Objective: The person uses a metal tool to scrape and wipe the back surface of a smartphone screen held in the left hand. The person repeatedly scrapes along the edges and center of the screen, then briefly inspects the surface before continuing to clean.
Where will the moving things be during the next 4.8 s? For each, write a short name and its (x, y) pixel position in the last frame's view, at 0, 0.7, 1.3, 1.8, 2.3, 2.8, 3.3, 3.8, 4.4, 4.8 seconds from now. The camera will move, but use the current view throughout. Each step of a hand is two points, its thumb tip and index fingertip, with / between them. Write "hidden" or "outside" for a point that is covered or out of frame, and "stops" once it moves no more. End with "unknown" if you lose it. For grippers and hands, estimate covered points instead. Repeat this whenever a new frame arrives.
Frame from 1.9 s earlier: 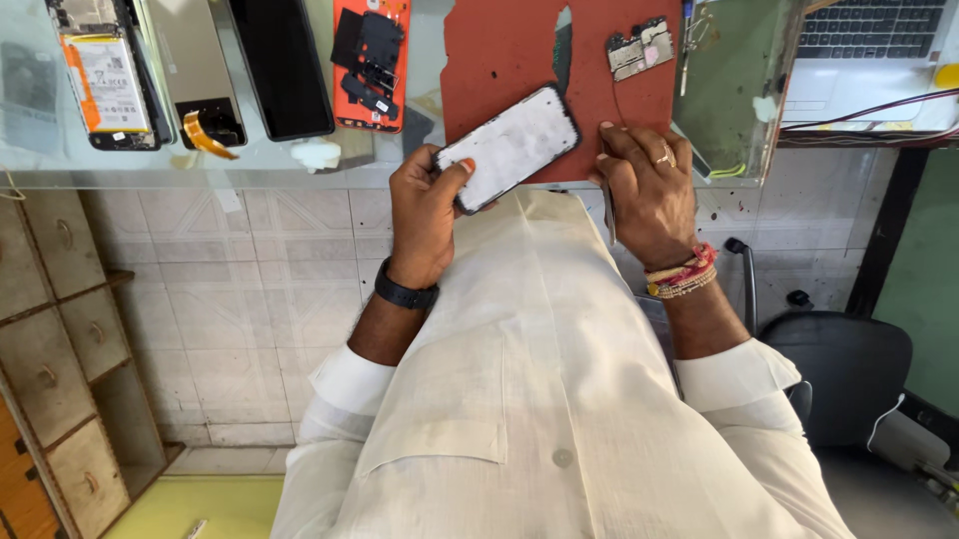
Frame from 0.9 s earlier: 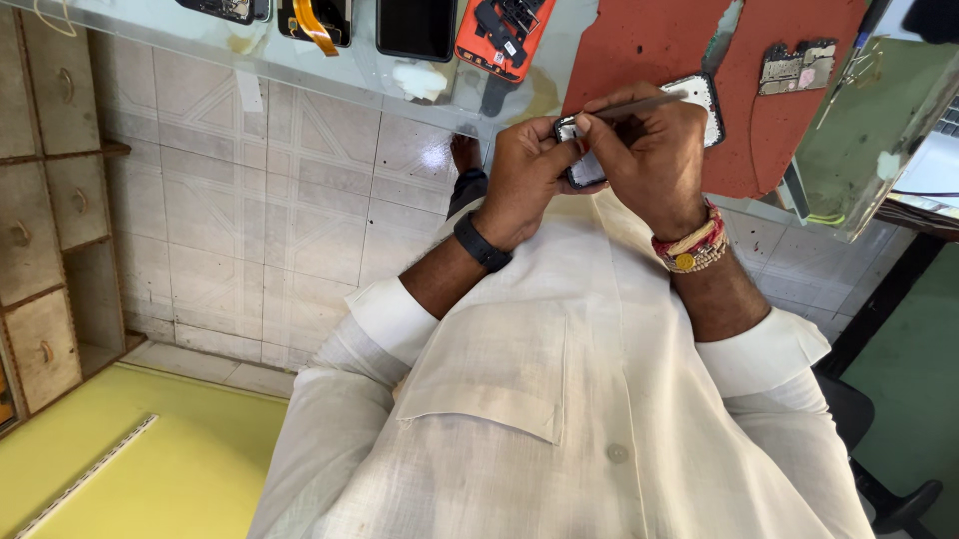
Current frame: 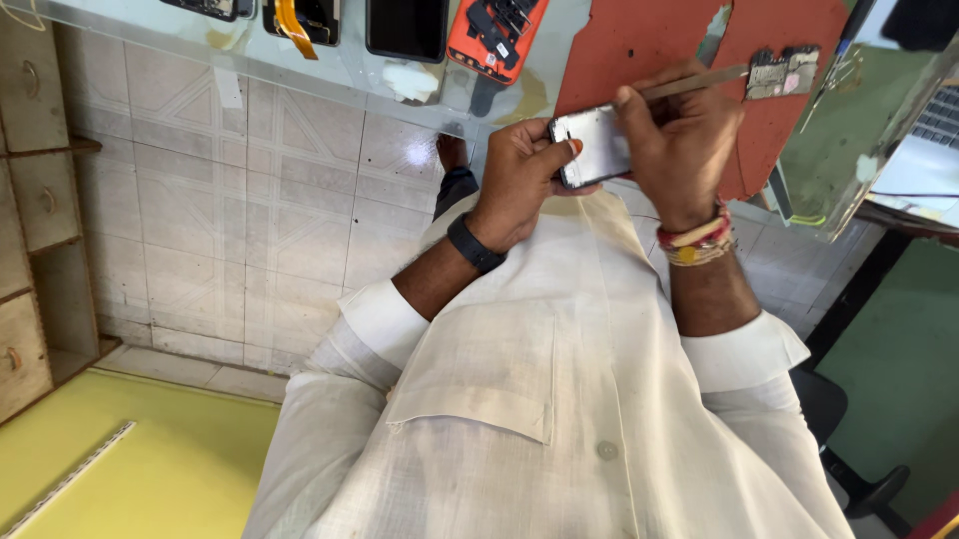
smartphone screen frame with silver back: (617, 135) (619, 134) (625, 132) (626, 131) (630, 130) (634, 121) (635, 120) (626, 127) stops
metal tweezers: (677, 85) (694, 80) (735, 81) (724, 60) (786, 52) (618, 152) (614, 150) (732, 115) (686, 112) (712, 97)
right hand: (622, 90)/(634, 93) (626, 83)/(636, 91) (674, 76)/(686, 79) (668, 58)/(683, 69) (722, 37)/(726, 52) (595, 138)/(599, 125) (583, 137)/(587, 131) (689, 91)/(697, 90) (640, 99)/(652, 97) (654, 72)/(665, 78)

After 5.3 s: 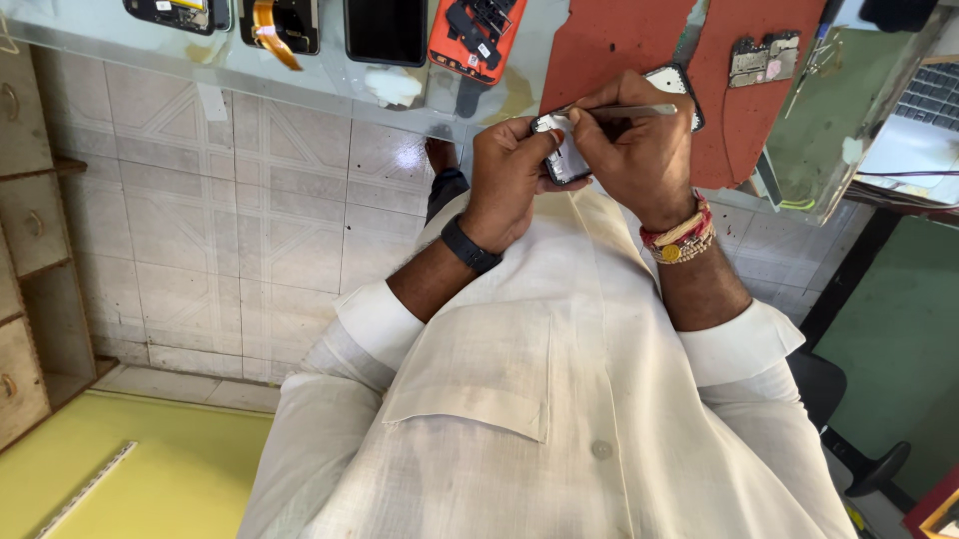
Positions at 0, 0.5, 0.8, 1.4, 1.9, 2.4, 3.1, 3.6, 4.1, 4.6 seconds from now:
smartphone screen frame with silver back: (617, 124) (598, 130) (597, 131) (608, 128) (608, 128) (612, 120) (610, 123) stops
metal tweezers: (614, 112) (648, 97) (642, 90) (716, 60) (699, 112) (612, 166) (618, 161) (614, 168) (670, 154) (721, 134)
right hand: (574, 104)/(587, 107) (600, 94)/(613, 99) (599, 91)/(607, 97) (663, 58)/(672, 61) (653, 85)/(653, 99) (609, 134)/(616, 146) (608, 136)/(611, 142) (612, 141)/(613, 141) (639, 114)/(643, 122) (666, 99)/(675, 103)

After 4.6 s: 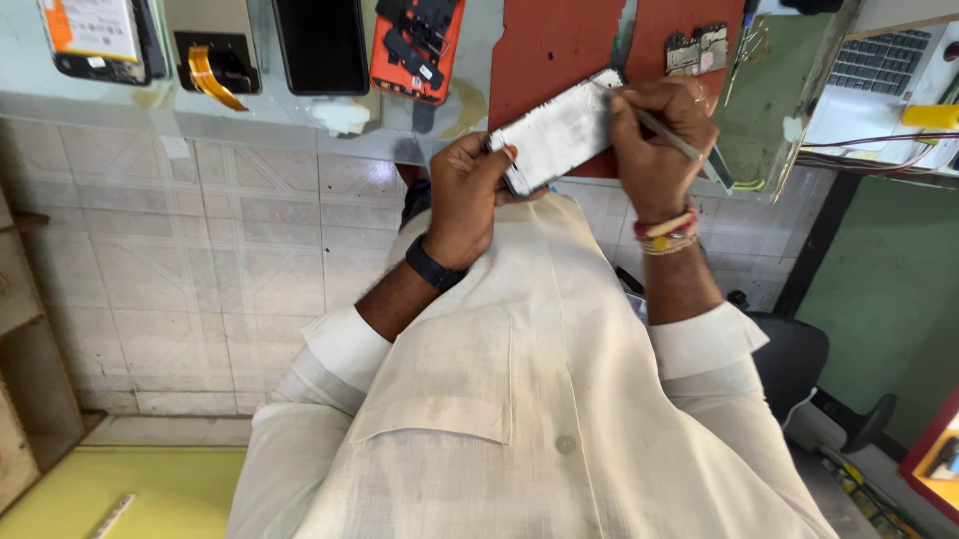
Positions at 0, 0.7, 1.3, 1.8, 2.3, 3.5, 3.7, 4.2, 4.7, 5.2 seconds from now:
metal tweezers: (659, 129) (601, 149) (597, 152) (618, 145) (589, 165) (641, 45) (620, 52) (630, 110) (607, 134) (604, 134)
left hand: (509, 149)/(521, 142) (527, 143)/(546, 134) (529, 142)/(549, 133) (530, 145)/(548, 127) (528, 150)/(541, 126) (525, 148)/(540, 119) stops
right hand: (603, 100)/(612, 103) (572, 132)/(578, 131) (564, 141)/(572, 142) (581, 120)/(586, 120) (582, 120)/(588, 125) (606, 40)/(611, 51) (582, 72)/(588, 76) (587, 105)/(597, 93) (569, 115)/(582, 119) (566, 122)/(578, 128)

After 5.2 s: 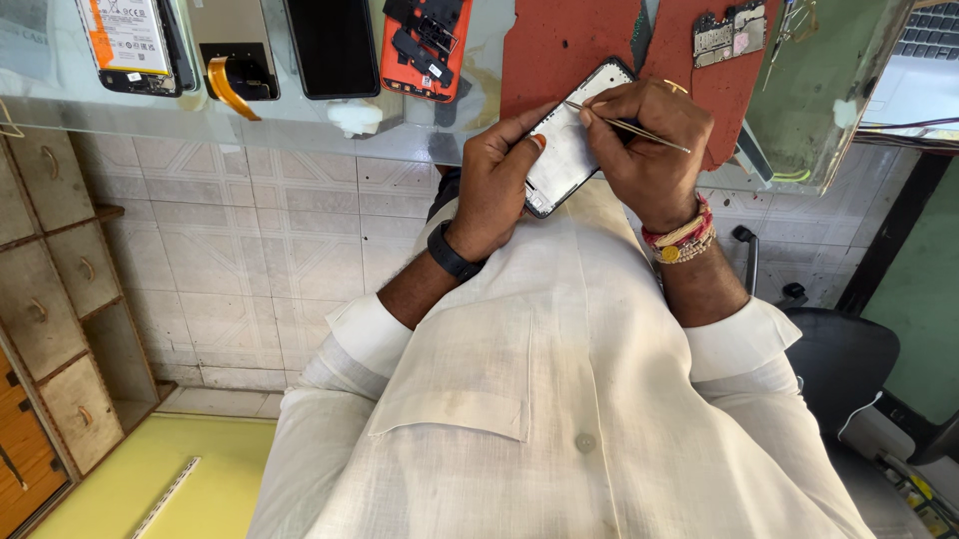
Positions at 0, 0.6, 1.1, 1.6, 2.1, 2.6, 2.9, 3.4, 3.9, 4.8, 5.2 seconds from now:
metal tweezers: (628, 127) (673, 100) (661, 129) (592, 171) (649, 134) (652, 117) (660, 108) (645, 78) (670, 24) (626, 35) (644, 24)
right hand: (587, 116)/(600, 122) (614, 86)/(624, 101) (601, 105)/(619, 123) (594, 114)/(607, 134) (608, 97)/(618, 115) (618, 87)/(629, 99) (629, 73)/(643, 82) (592, 89)/(605, 85) (628, 28)/(643, 35) (602, 35)/(618, 42) (615, 44)/(630, 54)

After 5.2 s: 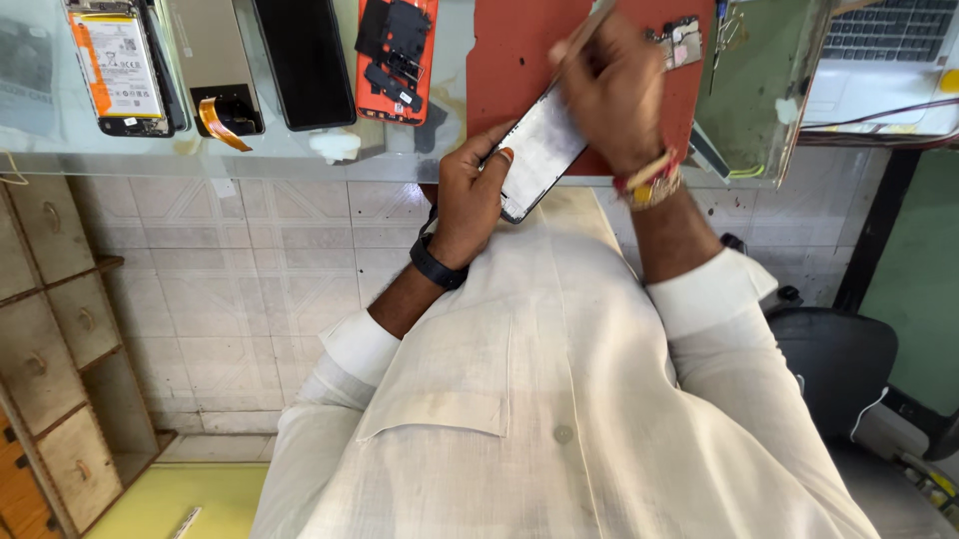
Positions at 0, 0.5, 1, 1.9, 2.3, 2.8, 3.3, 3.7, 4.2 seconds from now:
metal tweezers: (581, 36) (627, 77) (587, 105) (595, 84) (591, 86) (590, 105) stops
left hand: (509, 152)/(521, 126) (549, 141)/(535, 136) (523, 146)/(517, 126) stops
right hand: (558, 56)/(573, 63) (574, 82)/(588, 73) (552, 98)/(560, 92) (552, 78)/(559, 80) (549, 81)/(559, 82) (545, 94)/(554, 95) stops

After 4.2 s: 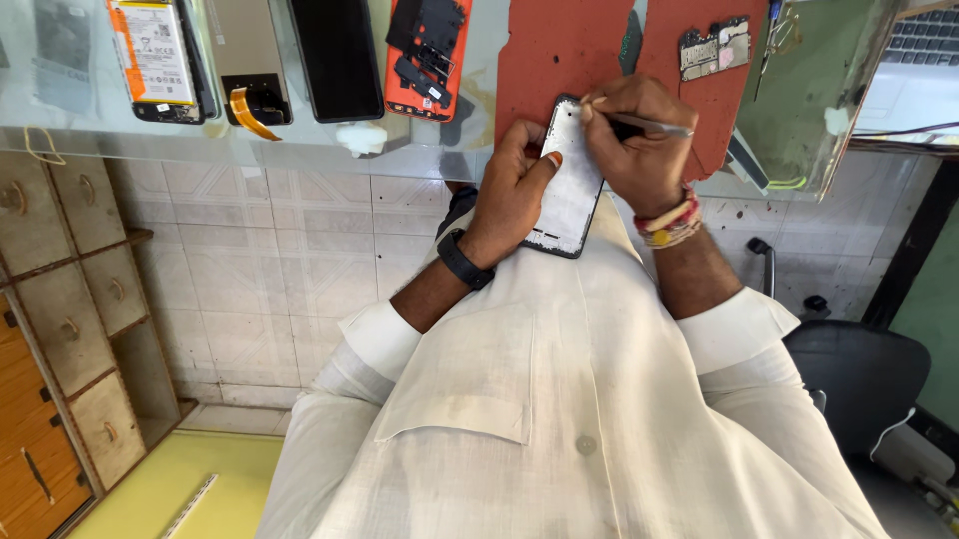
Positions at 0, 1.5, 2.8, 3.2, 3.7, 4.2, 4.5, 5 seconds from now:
smartphone screen frame with silver back: (568, 177) (569, 176) (550, 169) stops
metal tweezers: (635, 120) (666, 117) (595, 119) (594, 116) (589, 138) (603, 139) (629, 139) (612, 137)
left hand: (558, 155)/(556, 144) (558, 154)/(556, 143) (540, 145)/(532, 105) (543, 151)/(534, 114) (541, 148)/(538, 111) stops
right hand: (584, 106)/(597, 108) (620, 96)/(633, 95) (561, 112)/(564, 108) (560, 104)/(566, 104) (560, 105)/(567, 113) (581, 112)/(584, 120) (595, 113)/(603, 119) (582, 112)/(588, 117)

